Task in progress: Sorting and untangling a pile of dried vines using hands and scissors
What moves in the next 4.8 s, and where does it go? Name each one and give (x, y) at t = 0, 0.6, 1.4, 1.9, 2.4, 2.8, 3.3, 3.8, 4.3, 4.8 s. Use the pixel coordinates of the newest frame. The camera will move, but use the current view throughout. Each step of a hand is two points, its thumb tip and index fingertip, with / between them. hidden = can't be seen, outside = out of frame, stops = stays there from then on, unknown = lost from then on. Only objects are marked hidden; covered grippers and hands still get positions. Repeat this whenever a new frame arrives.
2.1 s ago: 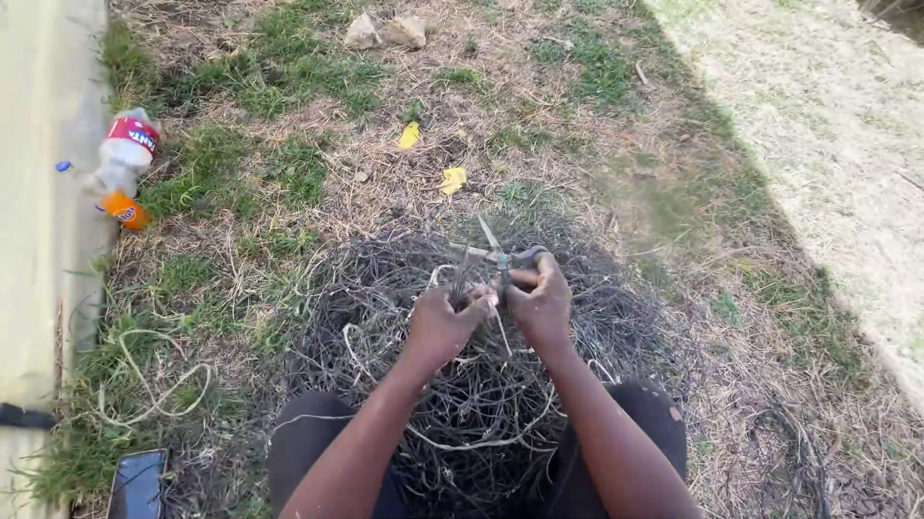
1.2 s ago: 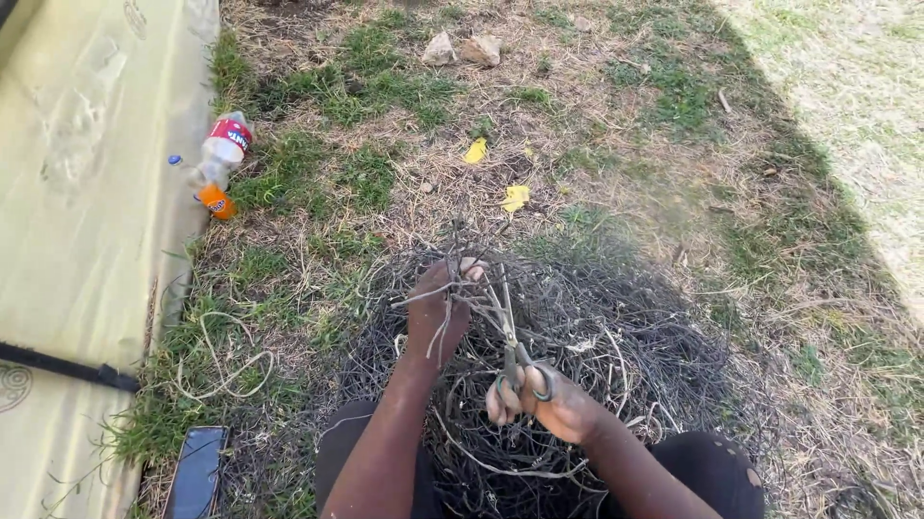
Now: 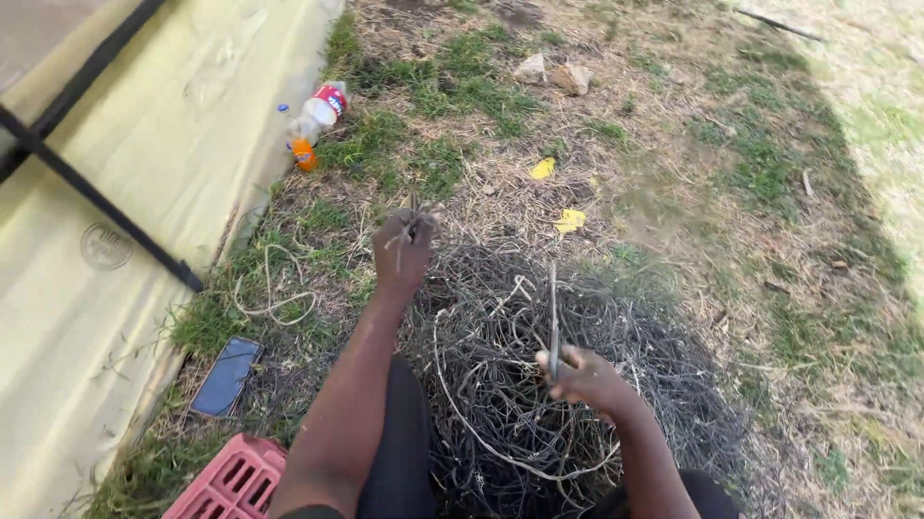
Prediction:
metal scissors: (554, 334) (640, 357) (694, 322) (618, 324) (606, 309) (852, 345) (635, 297) (642, 328) (769, 316) (637, 316)
bunch of dried vine strands: (411, 228) (20, 46) (471, 253) (483, 261) (501, 263) (388, 242) (517, 271) (506, 261) (442, 246) (553, 300)
left hand: (423, 227)/(426, 226) (20, 39)/(26, 53) (493, 254)/(510, 271) (498, 257)/(516, 284) (505, 253)/(531, 256) (386, 221)/(399, 211) (539, 270)/(544, 287) (508, 262)/(497, 275) (450, 246)/(455, 250) (568, 308)/(554, 312)
right hand: (545, 367)/(554, 365) (646, 395)/(676, 387) (672, 356)/(696, 350) (619, 348)/(638, 345) (597, 314)/(601, 284) (813, 330)/(818, 336) (594, 298)/(630, 290) (593, 345)/(609, 320) (715, 314)/(734, 299) (587, 330)/(601, 313)

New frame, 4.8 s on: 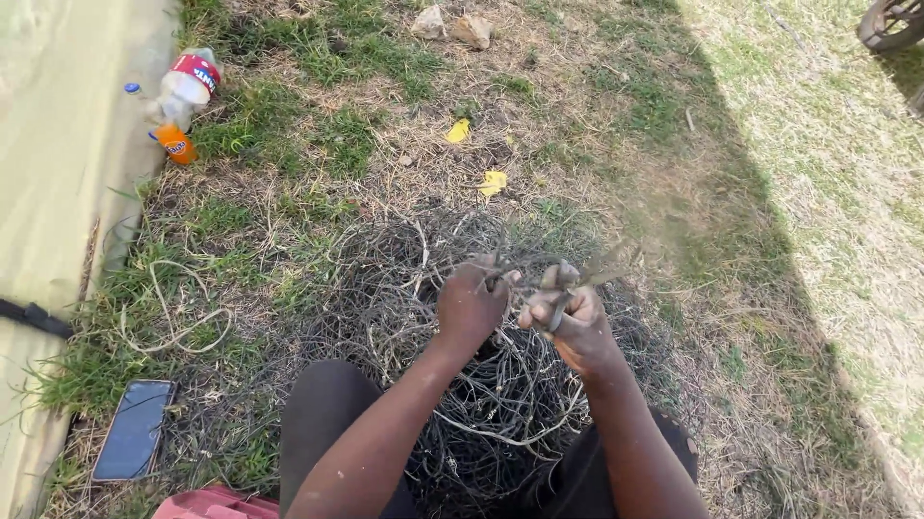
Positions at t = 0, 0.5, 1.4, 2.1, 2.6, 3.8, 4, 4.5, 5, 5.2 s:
metal scissors: (577, 283) (812, 295) (559, 292) (507, 295) (503, 299) (551, 279) (554, 281) (567, 277) (792, 289) (691, 266)
bunch of dried vine strands: (492, 277) (338, 235) (434, 263) (435, 249) (448, 263) (480, 282) (454, 263) (490, 283) (375, 237) (440, 259)
left hand: (508, 283)/(495, 288) (355, 240)/(344, 251) (463, 261)/(478, 266) (450, 240)/(461, 234) (461, 277)/(462, 267) (503, 288)/(498, 286) (482, 252)/(488, 250) (502, 282)/(517, 288) (413, 237)/(421, 242) (469, 268)/(473, 267)
right hand: (532, 304)/(543, 284) (761, 279)/(764, 278) (527, 313)/(538, 295) (486, 322)/(494, 308) (483, 333)/(499, 325) (513, 299)/(535, 280) (525, 293)/(543, 278) (540, 286)/(561, 269) (752, 287)/(770, 285) (664, 254)/(698, 258)

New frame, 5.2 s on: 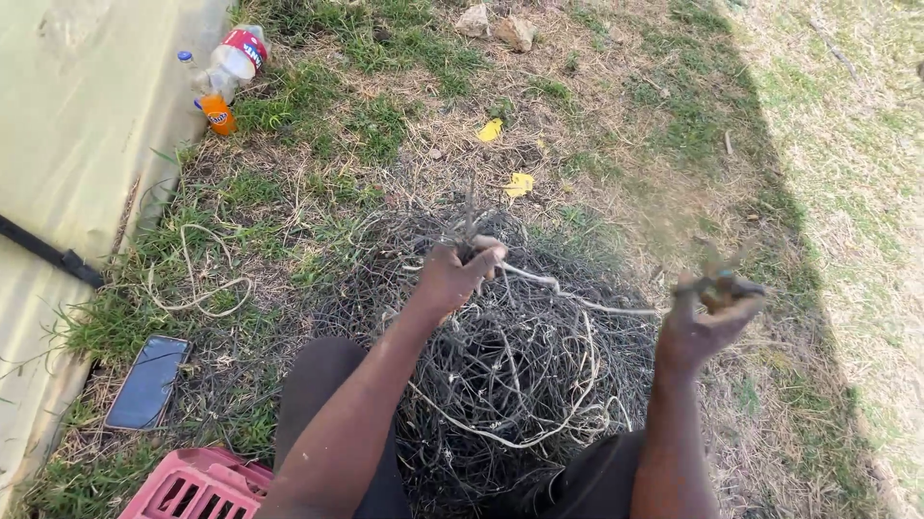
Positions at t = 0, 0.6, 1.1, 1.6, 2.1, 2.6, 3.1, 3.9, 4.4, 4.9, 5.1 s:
metal scissors: (719, 285) (817, 307) (583, 288) (661, 263) (741, 260) (592, 277) (666, 283) (810, 296) (531, 307) (558, 312) (569, 322)
bunch of dried vine strands: (466, 249) (485, 269) (499, 276) (538, 295) (489, 283) (518, 299) (481, 246) (396, 228) (428, 228) (379, 207) (387, 212)
left hand: (494, 262)/(498, 261) (505, 292)/(506, 294) (519, 291)/(501, 313) (556, 300)/(545, 331) (504, 288)/(474, 294) (529, 322)/(510, 331) (479, 247)/(484, 245) (410, 212)/(436, 216) (443, 218)/(466, 229) (393, 196)/(420, 208) (397, 198)/(427, 207)
right hand: (691, 270)/(727, 278) (772, 286)/(781, 295) (557, 289)/(568, 284) (634, 269)/(644, 258) (715, 272)/(738, 268) (575, 283)/(585, 271) unknown

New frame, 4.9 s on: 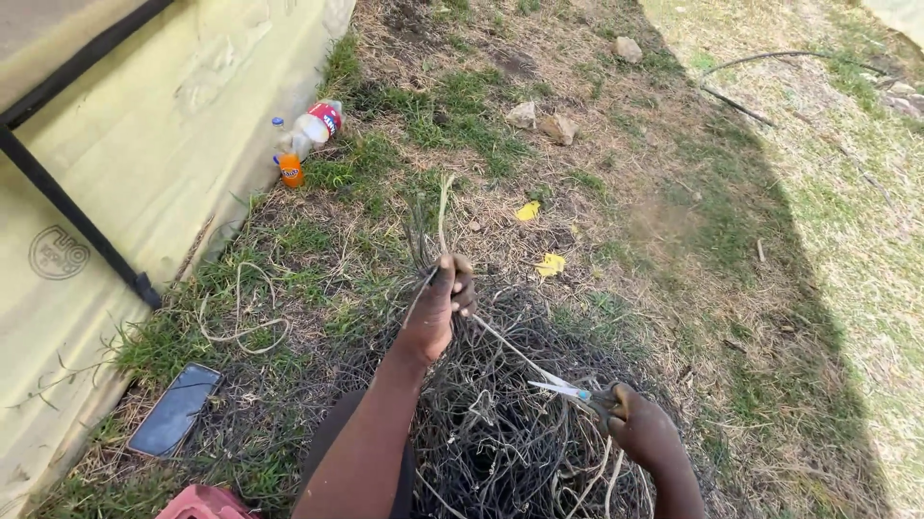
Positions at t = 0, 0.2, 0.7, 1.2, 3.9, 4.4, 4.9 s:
metal scissors: (583, 395) (593, 408) (656, 370) (593, 369) (757, 373) (723, 361) (649, 355)
bunch of dried vine strands: (433, 271) (439, 277) (458, 277) (535, 385) hidden hidden (434, 147)
left hand: (449, 264)/(469, 276) (451, 265)/(475, 277) (475, 278)/(490, 313) (549, 392)/(535, 408) unknown
right hand: (605, 419)/(604, 412) (624, 432)/(619, 419) (653, 405)/(667, 388) (568, 370)/(587, 361) (716, 358)/(722, 375) (716, 344)/(709, 355) (627, 342)/(629, 350)

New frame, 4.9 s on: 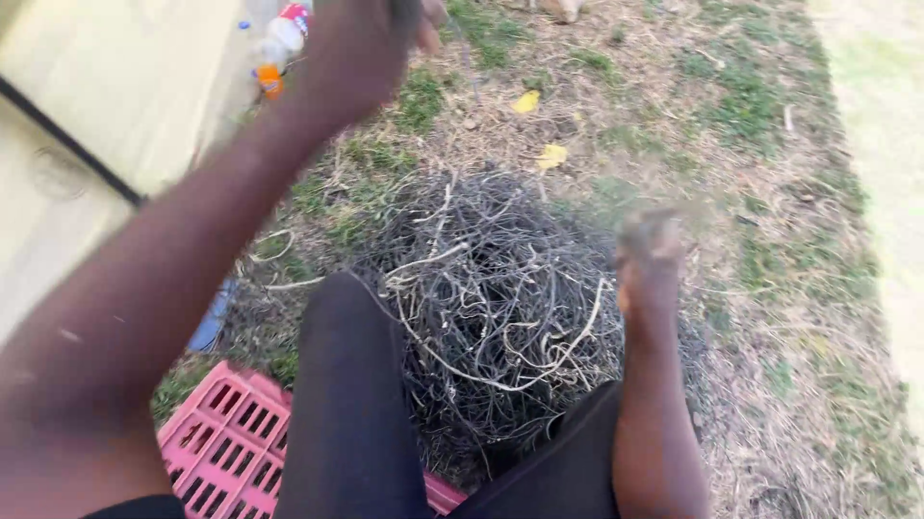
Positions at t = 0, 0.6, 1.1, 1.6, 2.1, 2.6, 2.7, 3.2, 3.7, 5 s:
metal scissors: (657, 228) (631, 227) (558, 213) (533, 238) (578, 217) (516, 235) (521, 232) (564, 225) (635, 230) (646, 239)
bunch of dried vine strands: (404, 14) (451, 145) (440, 153) (433, 144) (439, 166) (501, 180) (499, 177) (531, 211) (525, 206) (518, 205)
left hand: (461, 68)/(466, 113) (463, 153)/(468, 175) (457, 156)/(468, 178) (451, 141)/(465, 167) (449, 171)/(441, 187) (516, 182)/(531, 193) (520, 174)/(543, 191) (542, 219)/(551, 238) (545, 214)/(555, 237) (535, 211)/(554, 213)
right hand: (634, 218)/(636, 226) (599, 245)/(583, 248) (564, 233)/(533, 256) (539, 254)/(512, 281) (572, 235)/(549, 257) (510, 266)/(502, 290) (523, 268)/(511, 285) (574, 256)/(538, 274) (604, 248)/(588, 238) (578, 234)/(586, 236)

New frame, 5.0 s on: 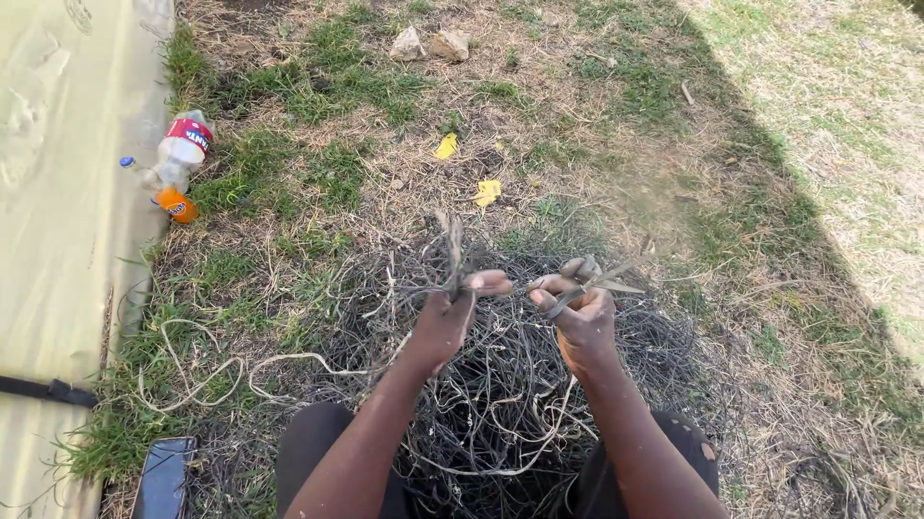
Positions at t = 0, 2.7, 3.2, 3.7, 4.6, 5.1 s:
metal scissors: (592, 283) (453, 365) (663, 272) (580, 273) (531, 289) (479, 310)
bunch of dried vine strands: (455, 283) (243, 457) (63, 329) (464, 297) (418, 285) (430, 286)
left hand: (474, 285)/(495, 278) (285, 169)/(356, 211) (0, 229)/(34, 231) (488, 303)/(497, 303) (435, 285)/(450, 298) (454, 289)/(453, 310)
right hand: (525, 296)/(533, 295) (442, 416)/(417, 402) (614, 276)/(603, 270) (551, 284)/(551, 287) (497, 310)/(496, 314) (464, 352)/(483, 353)

